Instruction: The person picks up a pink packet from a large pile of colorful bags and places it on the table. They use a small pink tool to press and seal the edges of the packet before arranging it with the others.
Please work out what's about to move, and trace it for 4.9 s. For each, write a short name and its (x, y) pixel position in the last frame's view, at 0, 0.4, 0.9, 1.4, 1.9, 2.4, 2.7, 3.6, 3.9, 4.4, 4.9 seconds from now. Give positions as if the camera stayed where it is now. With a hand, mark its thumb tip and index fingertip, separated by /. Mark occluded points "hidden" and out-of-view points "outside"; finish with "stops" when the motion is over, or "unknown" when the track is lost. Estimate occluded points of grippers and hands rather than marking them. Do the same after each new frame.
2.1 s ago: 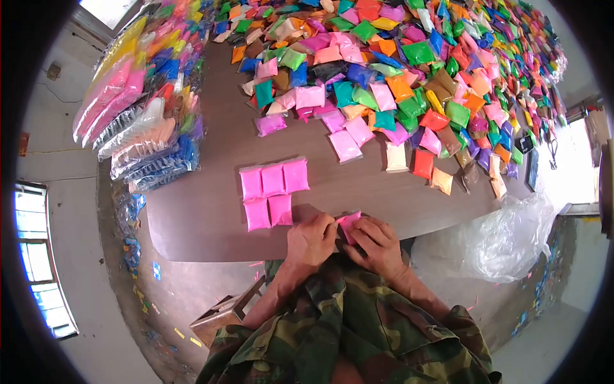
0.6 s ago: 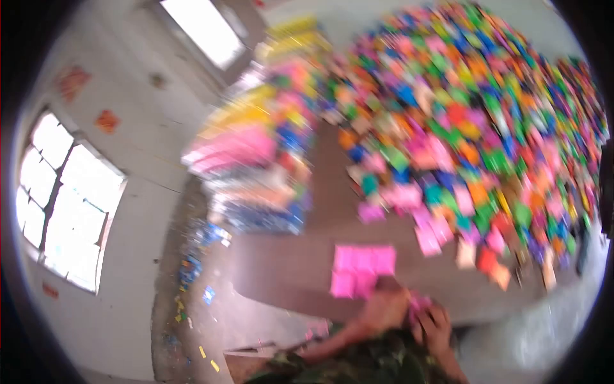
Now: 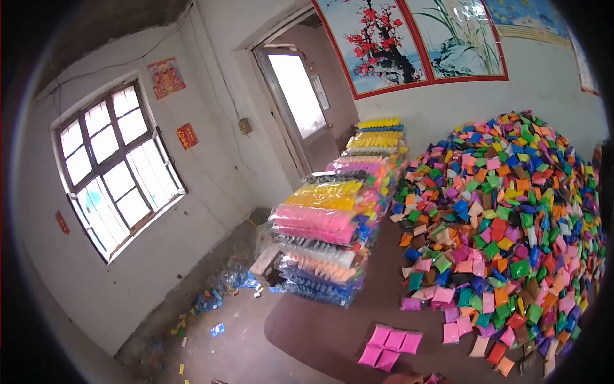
left hand: (423, 383)/(419, 381) (423, 381)/(418, 379) outside/(420, 383) (416, 383)/(420, 378) (414, 378)/(413, 377) (413, 380)/(412, 378) (408, 381)/(405, 380) (416, 376)/(414, 375) (421, 377)/(421, 376) (415, 376)/(414, 376) (413, 378)/(412, 376)

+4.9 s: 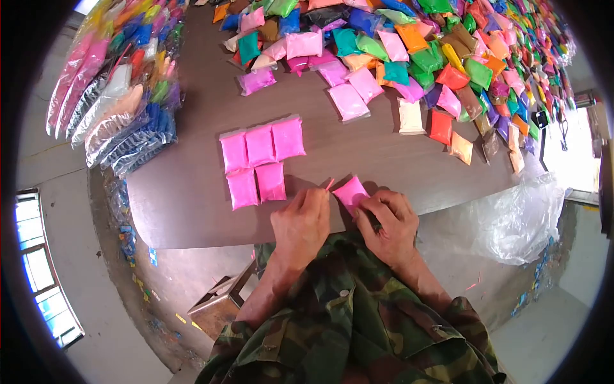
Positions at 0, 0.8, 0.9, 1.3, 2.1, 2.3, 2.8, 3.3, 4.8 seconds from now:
bright pink packet: (351, 195) (353, 194) (353, 193) (352, 196) (352, 198) (353, 199) (353, 199) (354, 198) (304, 186)
small pink plastic tool: (330, 184) (335, 184) (335, 184) (339, 194) (331, 197) (327, 199) (314, 203) (299, 208) (189, 185)
left hand: (328, 199)/(326, 198) (334, 199)/(332, 198) (331, 194)/(328, 194) (332, 203)/(330, 202) (327, 206)/(322, 206) (335, 212)/(332, 212) (333, 208)/(329, 207) (297, 218)/(293, 216) (196, 192)/(197, 196)
right hand: (362, 211)/(366, 199) (362, 201)/(365, 182) (361, 201)/(366, 183) (359, 200)/(370, 191) (358, 206)/(371, 196) (359, 206)/(373, 198) (358, 206)/(374, 203) (355, 204)/(369, 194) (317, 215)/(309, 191)

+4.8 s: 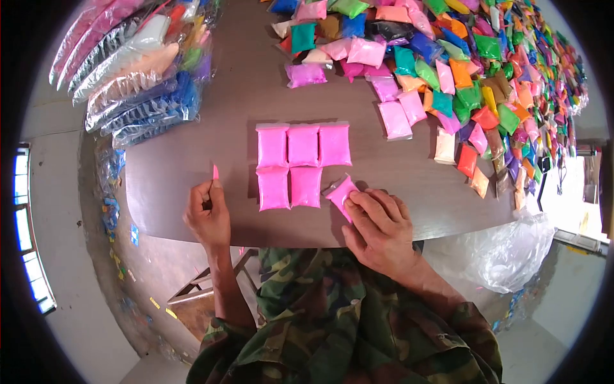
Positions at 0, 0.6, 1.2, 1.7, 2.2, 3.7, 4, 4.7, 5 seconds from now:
bright pink packet: (344, 197) (352, 202) (359, 205) (370, 219) (377, 218) (378, 225) (367, 227) stops
small pink plastic tool: (215, 176) (215, 177) (213, 179) (212, 179) hidden (221, 197) stops
left hand: (214, 182)/(214, 187) (214, 185)/(213, 188) (213, 185)/(213, 189) (212, 187)/(213, 187) (221, 199)/(214, 192) (372, 242)/(364, 233) (363, 238)/(355, 236) stops
right hand: (351, 228)/(351, 203) (348, 235)/(353, 203) (348, 243)/(359, 211) (374, 223)/(390, 203) (380, 223)/(382, 216) (383, 230)/(377, 224) (374, 231)/(368, 229) stops

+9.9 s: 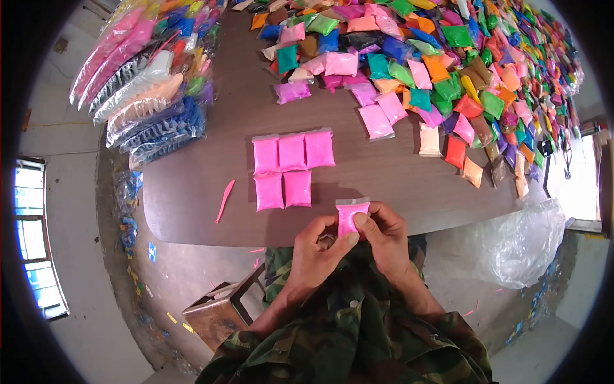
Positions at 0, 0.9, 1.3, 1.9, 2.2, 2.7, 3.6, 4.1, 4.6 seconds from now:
bright pink packet: (352, 218) (358, 209) (358, 199) stops
left hand: (353, 232)/(346, 229) (343, 221)/(339, 217) (328, 224)/(324, 216) stops
right hand: (360, 217)/(355, 211) (364, 212)/(373, 190) (375, 173)/(372, 144) (354, 168)/(346, 142) (363, 168)/(356, 147) (363, 168)/(354, 144) (390, 173)/(385, 155) (361, 172)/(354, 149) (372, 168)/(370, 151)

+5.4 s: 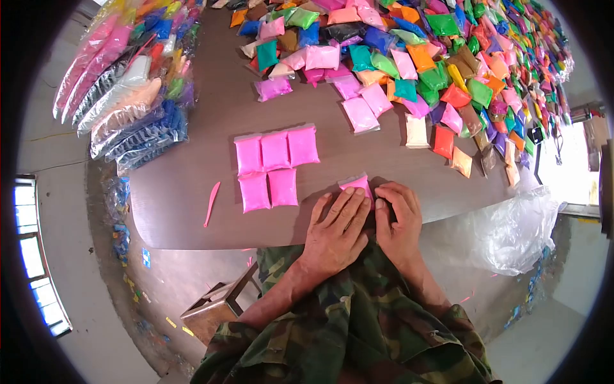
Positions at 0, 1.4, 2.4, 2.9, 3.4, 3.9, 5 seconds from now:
bright pink packet: (356, 191) (288, 196) (281, 190) stops
small pink plastic tool: (211, 204) (211, 204) (214, 195) (214, 195) (216, 192) stops
deep pink packet: (498, 108) (498, 108) (498, 108) (498, 108) (498, 108) (503, 118) (516, 111)
left hand: (363, 233)/(365, 202) (234, 224)/(229, 215) (223, 210)/(218, 202) (220, 210)/(217, 202) (229, 202)/(223, 197) (233, 200)/(229, 197) (238, 198)/(230, 197)
right hand: (382, 203)/(381, 191) (298, 204)/(303, 202) (326, 194)/(329, 192) (449, 94)/(451, 94) (514, 114)/(514, 113) (503, 121)/(507, 118) (523, 119)/(520, 114)

